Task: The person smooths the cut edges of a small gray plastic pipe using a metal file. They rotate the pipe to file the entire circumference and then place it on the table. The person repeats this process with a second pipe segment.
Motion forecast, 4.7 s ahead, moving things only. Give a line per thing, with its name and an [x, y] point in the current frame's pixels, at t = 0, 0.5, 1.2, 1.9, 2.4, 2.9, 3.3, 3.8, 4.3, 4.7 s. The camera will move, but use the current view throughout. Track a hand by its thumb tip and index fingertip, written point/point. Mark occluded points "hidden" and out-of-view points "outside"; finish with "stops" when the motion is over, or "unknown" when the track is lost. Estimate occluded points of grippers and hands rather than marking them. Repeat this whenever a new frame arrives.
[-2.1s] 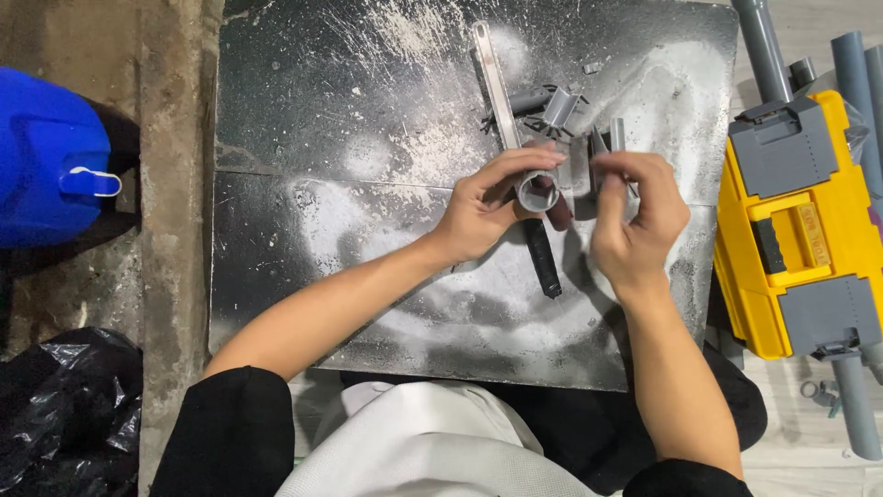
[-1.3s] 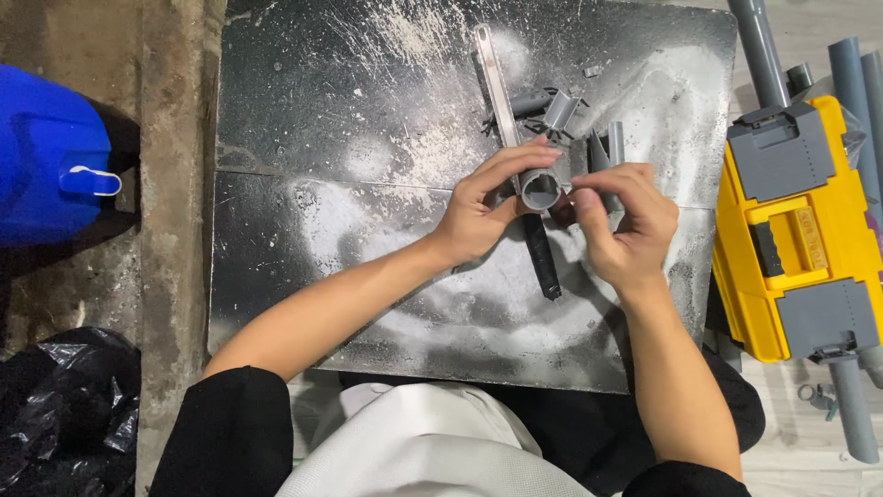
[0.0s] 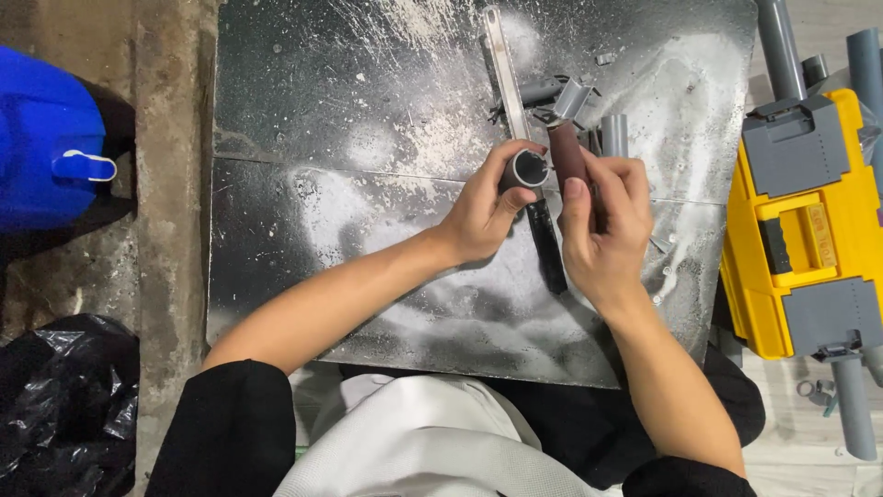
short gray plastic pipe: [524, 171] [527, 181] [526, 172] [530, 177] [526, 182] [527, 183] [532, 188] [542, 189] stops
left hand: [531, 197]/[540, 150] [541, 209]/[539, 154] [544, 195]/[538, 149] [548, 204]/[543, 146] [537, 208]/[541, 154] [538, 210]/[541, 156] [547, 216]/[545, 162] [555, 218]/[554, 164] [559, 209]/[553, 158] [559, 209]/[554, 158]
right hand: [578, 176]/[577, 144] [563, 192]/[568, 154] [562, 198]/[567, 161] [596, 188]/[593, 147] [583, 191]/[594, 147] [595, 175]/[589, 144] [580, 182]/[585, 147] [587, 181]/[582, 154] stops

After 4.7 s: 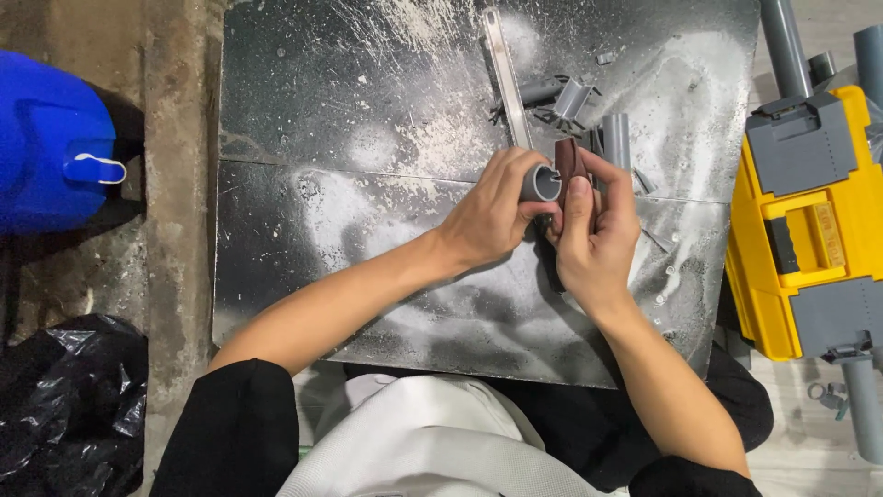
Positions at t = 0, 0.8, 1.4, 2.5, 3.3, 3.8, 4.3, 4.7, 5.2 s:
short gray plastic pipe: [539, 184] [535, 170] [546, 185] [507, 171] [512, 163] [526, 157] [514, 176] [521, 167] [524, 170]
metal file with black handle: [520, 141] [520, 141] [520, 141] [520, 141] [520, 141] [520, 141] [573, 115] [561, 115] [548, 117]
brown sandpaper roll: [568, 171] [566, 175] [571, 172] [549, 180] stops
left hand: [555, 210]/[551, 159] [554, 192]/[546, 145] [566, 209]/[557, 161] [485, 133]/[547, 153] [496, 137]/[545, 143] [512, 154]/[545, 129] [503, 142]/[559, 168] [506, 133]/[553, 163] [511, 140]/[536, 206]
right hand: [585, 182]/[580, 153] [586, 182]/[580, 154] [593, 174]/[587, 149] [570, 163]/[581, 194] [559, 174]/[573, 173] [531, 231]/[571, 235] [568, 186]/[583, 192] [577, 187]/[549, 196] [564, 183]/[541, 201]

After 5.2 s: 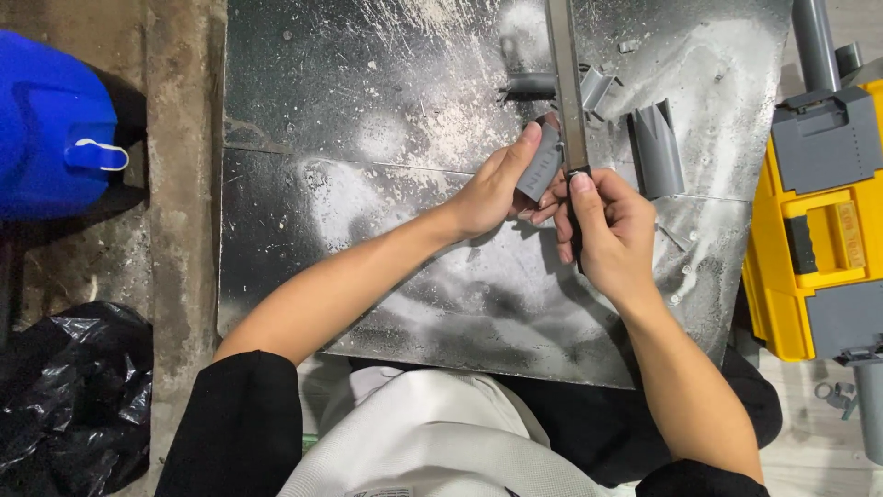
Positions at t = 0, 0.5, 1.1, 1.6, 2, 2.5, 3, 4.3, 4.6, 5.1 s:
short gray plastic pipe: [541, 159] [548, 142] [524, 109] [498, 83] [470, 67] [468, 75] [505, 88] [533, 118] stops
metal file with black handle: [570, 104] [554, 100] [535, 97] stops
longer gray pipe with pointed notches: [655, 150] [655, 150] [655, 150] [654, 148] [605, 155] [624, 146] [642, 138] [593, 152] stops
left hand: [529, 127]/[552, 197] [541, 138]/[566, 103] [520, 125]/[523, 85] [473, 68]/[512, 50] [443, 50]/[488, 35] [443, 56]/[484, 34] [492, 87]/[515, 54] [539, 132]/[547, 96] [539, 135]/[548, 99] [545, 123]/[547, 89]
right hand: [582, 174]/[557, 191] [617, 150]/[620, 138] [639, 143]/[683, 116] [627, 159]/[665, 120] [595, 146]/[611, 105] [603, 102]/[582, 48] [633, 159]/[656, 114] [598, 168]/[610, 128] [602, 165]/[612, 126] [595, 154]/[610, 121]

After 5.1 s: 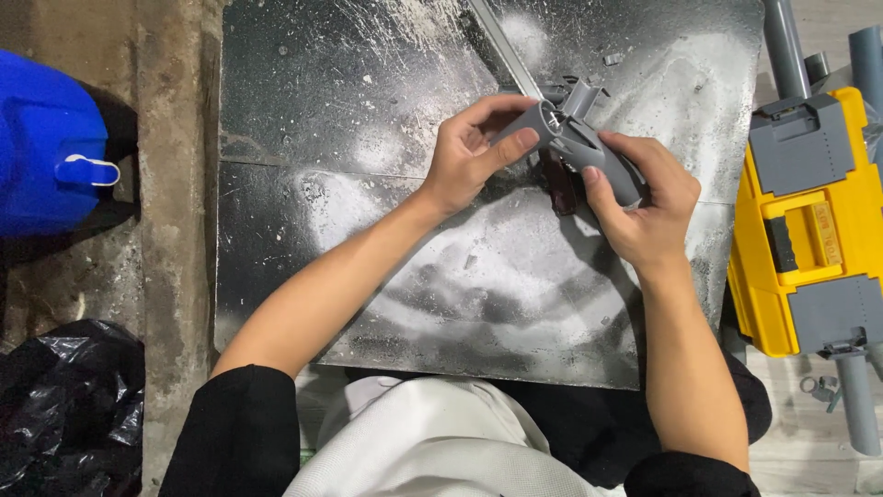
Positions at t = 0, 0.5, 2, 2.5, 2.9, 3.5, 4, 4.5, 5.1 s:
longer gray pipe with pointed notches: [595, 162] [594, 164] [581, 178] [584, 180] [583, 169] [694, 121] [664, 117] [658, 122] [641, 123]
left hand: [539, 136]/[540, 103] [529, 140]/[525, 107] [550, 148]/[544, 105] [556, 160]/[548, 116] [556, 156]/[547, 115] [508, 117]/[536, 92] [501, 111]/[530, 87] [505, 111]/[532, 86] [520, 127]/[538, 95]
right hand: [588, 165]/[602, 134] [577, 184]/[599, 146] [576, 183]/[576, 146] [573, 184]/[576, 149] [573, 174]/[585, 141] [662, 130]/[733, 76] [642, 124]/[689, 94] [654, 143]/[719, 79] [647, 160]/[655, 87]

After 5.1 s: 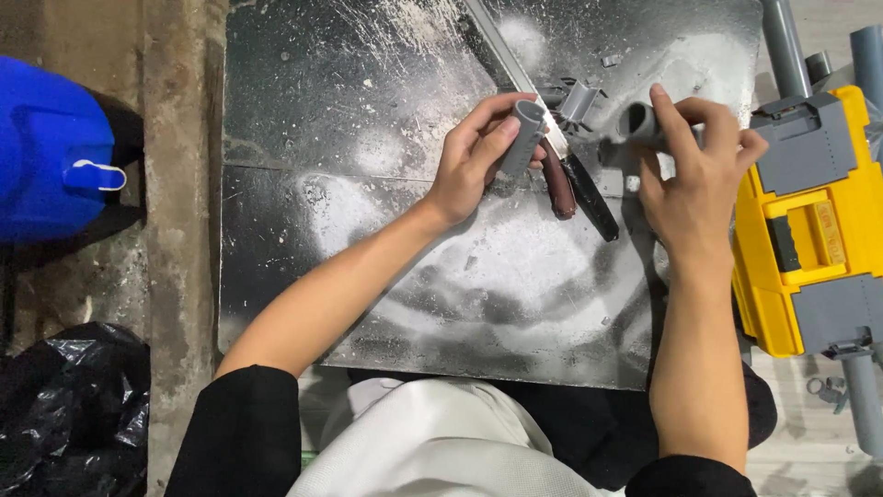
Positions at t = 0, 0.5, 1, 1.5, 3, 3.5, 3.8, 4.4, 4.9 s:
short gray plastic pipe: [520, 138] [503, 136] [514, 152] [518, 168] [517, 173] [515, 173] [520, 168] [516, 164] [509, 166]
metal file with black handle: [544, 119] [544, 119] [554, 101] [557, 102] [529, 118] [602, 114] [546, 117] [529, 121] [620, 113]
left hand: [517, 130]/[535, 98] [493, 117]/[533, 104] [501, 123]/[545, 125] [497, 126]/[546, 143] [510, 141]/[545, 165] [494, 138]/[534, 153] [503, 144]/[541, 139] [514, 149]/[537, 140] [500, 146]/[526, 147]
right hand: [645, 161]/[651, 88] [578, 160]/[593, 161] [587, 165]/[599, 162] [567, 182]/[561, 170] [532, 187]/[521, 215] [591, 176]/[565, 200] [546, 189]/[527, 212] [538, 190]/[526, 220] [611, 168]/[581, 193]

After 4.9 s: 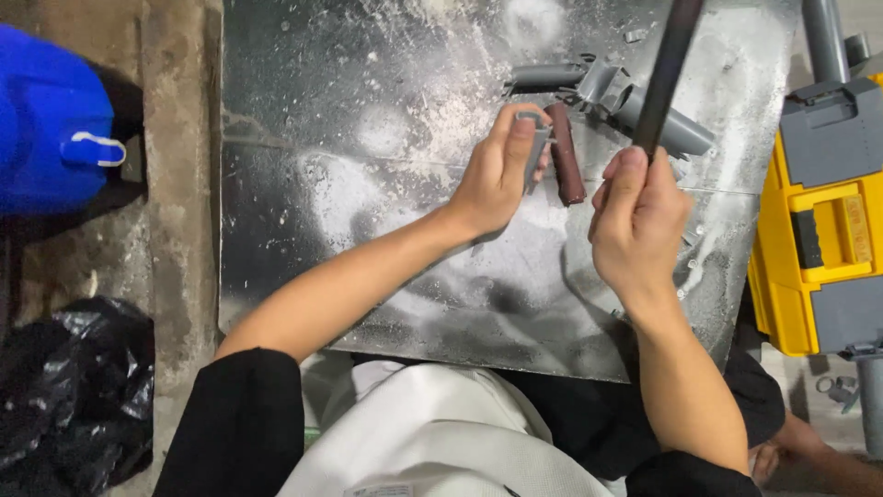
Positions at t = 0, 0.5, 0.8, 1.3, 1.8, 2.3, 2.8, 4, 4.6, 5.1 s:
short gray plastic pipe: [531, 146] [538, 142] [538, 142] [536, 138] [517, 108] [546, 118] [551, 132] [628, 125] [570, 156] [569, 143]
metal file with black handle: [660, 90] [559, 95] [559, 95] [554, 97] [647, 86] [569, 88] [576, 83] stops
left hand: [523, 124]/[551, 126] [530, 129]/[556, 117] [532, 131]/[555, 117] [538, 133]/[558, 123] [507, 77]/[549, 77] [538, 98]/[556, 78] [546, 131]/[563, 110] [571, 163]/[588, 150] [583, 191]/[599, 133] [579, 185]/[590, 107]
right hand: [644, 152]/[608, 179] [561, 170]/[547, 199] [561, 171]/[546, 200] [558, 172]/[544, 203] [633, 144]/[634, 149] [616, 135]/[630, 132] [584, 162]/[561, 169] [636, 157]/[617, 158] [603, 171]/[586, 185] [613, 161]/[590, 179]

